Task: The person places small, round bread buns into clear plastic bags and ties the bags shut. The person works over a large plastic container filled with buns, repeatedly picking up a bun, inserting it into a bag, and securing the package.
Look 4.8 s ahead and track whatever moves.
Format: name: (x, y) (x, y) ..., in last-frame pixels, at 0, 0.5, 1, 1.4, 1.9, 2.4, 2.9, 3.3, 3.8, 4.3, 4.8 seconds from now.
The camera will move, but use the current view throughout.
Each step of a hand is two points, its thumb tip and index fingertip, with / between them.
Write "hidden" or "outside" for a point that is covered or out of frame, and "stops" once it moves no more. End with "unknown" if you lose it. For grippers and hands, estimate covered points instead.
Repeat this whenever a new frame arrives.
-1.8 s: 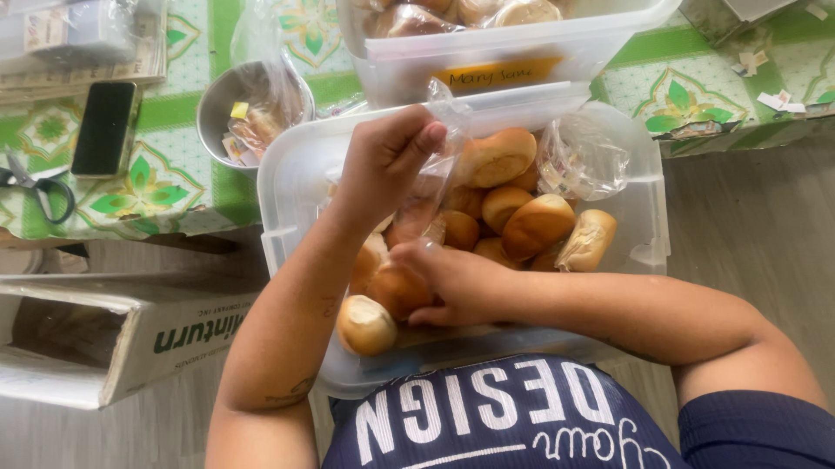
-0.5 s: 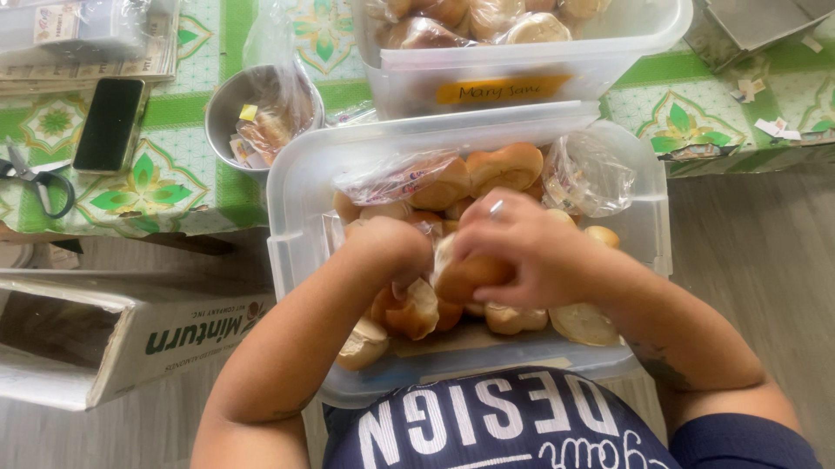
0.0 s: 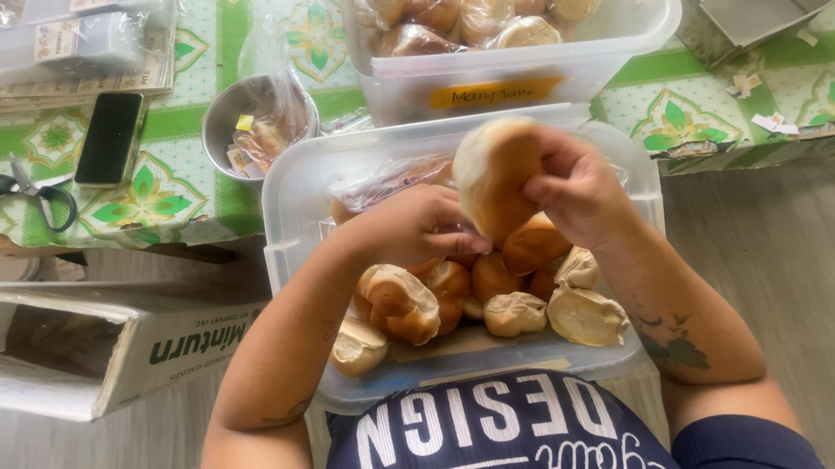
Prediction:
golden bread bun: (498, 176) (503, 132) (502, 149) (453, 265) (441, 285) (482, 166) (465, 232) (471, 214) (468, 219) (465, 243) (478, 225)
clear plastic bag: (472, 241) (498, 252) (477, 237) (451, 261) (445, 275) (496, 171) (486, 198) (483, 189) (484, 196) (467, 230) (481, 208)
left hand: (484, 255)/(485, 246) (498, 234)/(503, 230) (473, 211)/(468, 198) (474, 224)/(478, 215) (495, 233)/(494, 226) (460, 197)/(464, 199) (467, 195)/(468, 197) (455, 194)/(463, 190) (470, 204)/(470, 196) (487, 205)/(486, 197) (451, 196)/(436, 201)
right hand: (539, 177)/(513, 132) (534, 144)/(522, 103) (520, 175)/(517, 108) (491, 291)/(484, 241) (477, 301)/(462, 265) (556, 159)/(554, 149) (568, 189)/(565, 186) (577, 167)/(571, 163) (566, 139)/(577, 135) (490, 239)/(466, 246) (516, 215)/(534, 212)

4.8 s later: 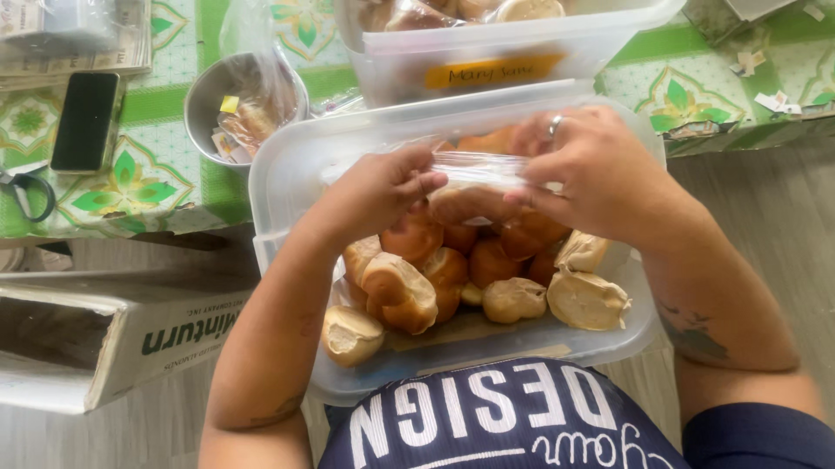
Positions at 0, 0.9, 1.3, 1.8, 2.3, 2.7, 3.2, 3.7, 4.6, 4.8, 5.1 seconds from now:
golden bread bun: (470, 205) (448, 200) (463, 159) (478, 196) (460, 179) (459, 177) (448, 177) (465, 164) (459, 150) (465, 186) (461, 165)
clear plastic bag: (472, 186) (453, 199) (463, 159) (478, 193) (457, 179) (455, 173) (446, 173) (462, 164) (459, 150) (465, 180) (460, 163)
left hand: (441, 175)/(425, 181) (436, 168)/(407, 163) (464, 170)/(450, 174) (468, 183)/(468, 176) (438, 154)/(449, 133) (447, 159)/(452, 153) (437, 153)/(428, 153) (444, 145)/(433, 152) (466, 180)/(462, 176) (463, 172)/(460, 163) (448, 156)/(449, 138)
right hand: (509, 193)/(528, 189) (481, 164)/(508, 179) (450, 210)/(444, 202) (481, 145)/(473, 144) (449, 163)/(456, 156) (461, 144)/(465, 134) (459, 174)/(452, 164) (471, 194)/(478, 187) (474, 154)/(477, 149) (468, 144)/(482, 132) (455, 168)/(456, 151)

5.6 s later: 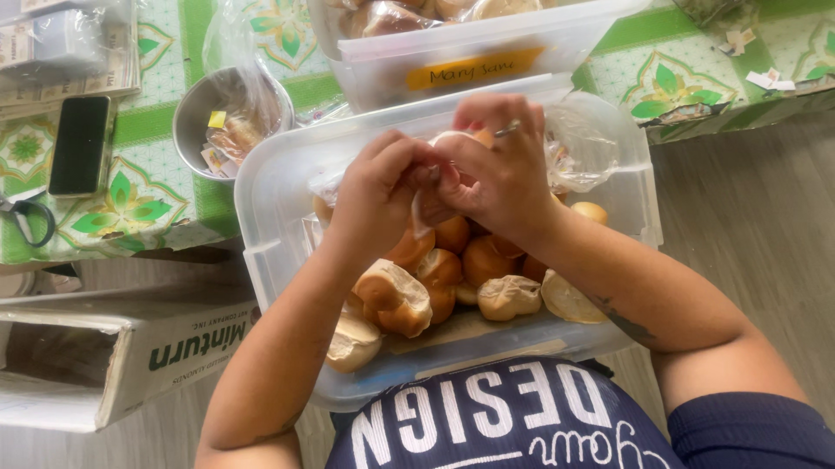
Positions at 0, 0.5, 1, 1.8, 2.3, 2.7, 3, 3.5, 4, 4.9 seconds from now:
golden bread bun: (446, 176) (449, 183) (443, 193) hidden hidden hidden hidden hidden hidden hidden
clear plastic bag: hidden hidden hidden hidden hidden hidden (340, 297) (436, 246) (406, 225) (446, 220)
left hand: (427, 171)/(431, 159) (424, 172)/(433, 163) (431, 181)/(428, 173) (296, 137)/(275, 89) (219, 139)/(224, 85) (253, 122)/(255, 84) (265, 114)/(292, 89) (443, 210)/(432, 158) (415, 166)/(413, 165) (433, 198)/(445, 142)
right hand: (444, 167)/(444, 153) (435, 170)/(430, 153) (434, 185)/(437, 166) (437, 90)/(440, 81) (347, 265)/(320, 267) (336, 289)/(323, 287) (346, 276)/(335, 273) (419, 185)/(453, 173) (438, 183)/(434, 123) (451, 195)/(449, 183)

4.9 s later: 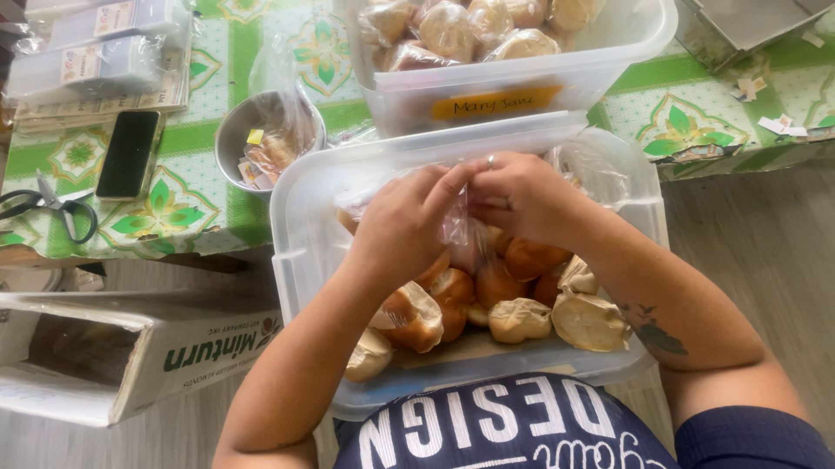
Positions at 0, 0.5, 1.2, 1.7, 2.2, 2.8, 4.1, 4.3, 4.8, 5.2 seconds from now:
golden bun with torn side: (408, 317) (408, 317) (408, 317) (408, 317) (408, 317) (408, 317) (404, 311) (408, 306) (433, 286) (456, 226)
clear plastic bag: (462, 232) (449, 198) (458, 222) (450, 213) (472, 253) (482, 275) (442, 192) (435, 187) (425, 241) (419, 277)
left hand: (451, 210)/(466, 160) (461, 221)/(409, 126) (458, 200)/(451, 190) (458, 213)/(446, 196) (453, 206)/(449, 207) (420, 248)/(418, 241) (422, 172)/(410, 166) (429, 191)/(422, 184) (432, 271)/(439, 263) (432, 234)/(443, 213)
right hand: (467, 210)/(466, 199) (487, 183)/(504, 185) (469, 207)/(484, 204) (475, 214)/(480, 208) (488, 220)/(488, 224) (514, 246)/(496, 250) (432, 339)/(399, 287) (444, 335)/(393, 290) (444, 307)/(411, 268) (458, 249)/(479, 188)

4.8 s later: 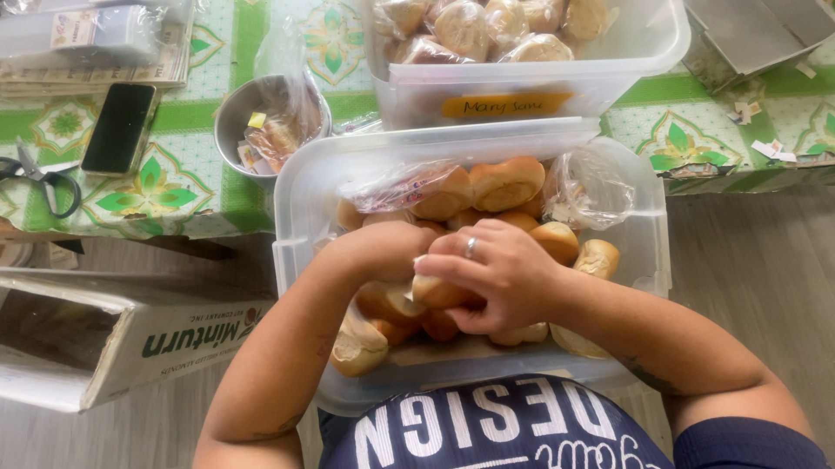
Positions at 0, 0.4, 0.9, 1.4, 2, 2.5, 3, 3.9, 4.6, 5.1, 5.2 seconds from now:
golden bun with torn side: (444, 284) (472, 223) (496, 134) (481, 144) (475, 182) (509, 145) (476, 142) (498, 228) (450, 278) (408, 196) (410, 194)
clear plastic bag: (433, 239) (423, 275) (455, 262) (461, 229) (453, 244) (427, 269) (448, 254) (476, 276) (445, 281) (406, 183) (408, 183)
round bun with pale base: hidden (499, 285) (499, 285) (499, 285) (499, 285) (499, 285) (499, 285) (499, 285) (499, 285) (477, 301) (460, 308)
left hand: (435, 270)/(442, 262) (439, 232)/(450, 213) (475, 243)/(460, 243) (440, 210)/(437, 196) (464, 242)/(460, 228) (472, 242)/(463, 226) (475, 226)/(466, 204) (466, 247)/(470, 235) (476, 230)/(467, 218) (390, 146)/(371, 150) (390, 145)/(366, 154)
right hand: (452, 306)/(423, 265) (470, 249)/(497, 188) (531, 151)/(503, 113) (526, 150)/(512, 102) (484, 216)/(500, 176) (517, 162)/(524, 106) (506, 154)/(504, 118) (504, 287)/(463, 235) (465, 310)/(443, 271) (483, 328)/(451, 274) (472, 341)/(431, 272)

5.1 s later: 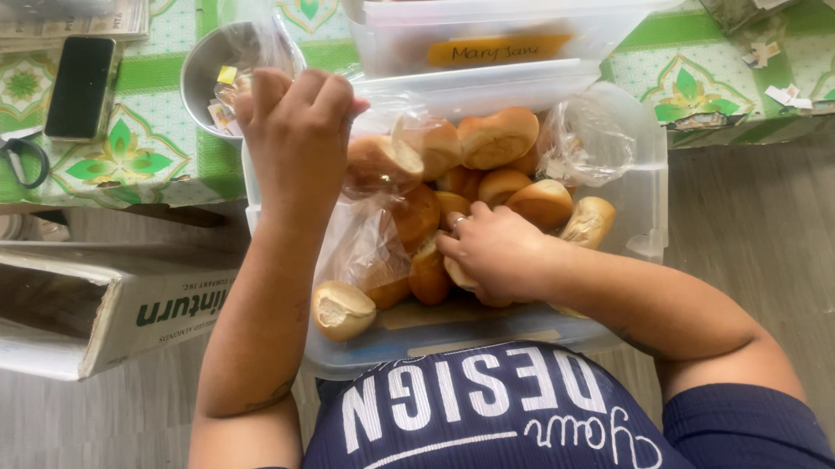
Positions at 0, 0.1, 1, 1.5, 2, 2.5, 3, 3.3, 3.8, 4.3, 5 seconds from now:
golden bun with torn side: (384, 162) (386, 159) (403, 163) (413, 174) (425, 174) (456, 218) (442, 209) (444, 208) (426, 197) (431, 72) (423, 248)
clear plastic bag: (385, 146) (388, 146) (406, 148) (424, 148) (435, 149) (453, 215) (442, 209) (445, 204) (426, 179) (414, 86) (437, 245)
round bun with pale base: (466, 274) (446, 284) (393, 299) stops
left hand: (364, 103)/(342, 109) (365, 103)/(337, 114) (387, 133)/(381, 133) (406, 140)/(397, 135) (426, 148)/(408, 144) (455, 190)/(444, 176) (463, 196)/(441, 178) (456, 187)/(441, 172) (407, 143)/(380, 149) (335, 101)/(338, 101) (461, 190)/(443, 186)
right hand: (476, 298)/(441, 243) (463, 313)/(418, 243) (562, 163)/(556, 157) (578, 141)/(572, 144) (576, 94)/(567, 89) (455, 186)/(442, 174) (419, 213)/(412, 178) (426, 223)/(419, 179) (454, 191)/(474, 196) (444, 204)/(441, 180) (452, 206)/(443, 193)

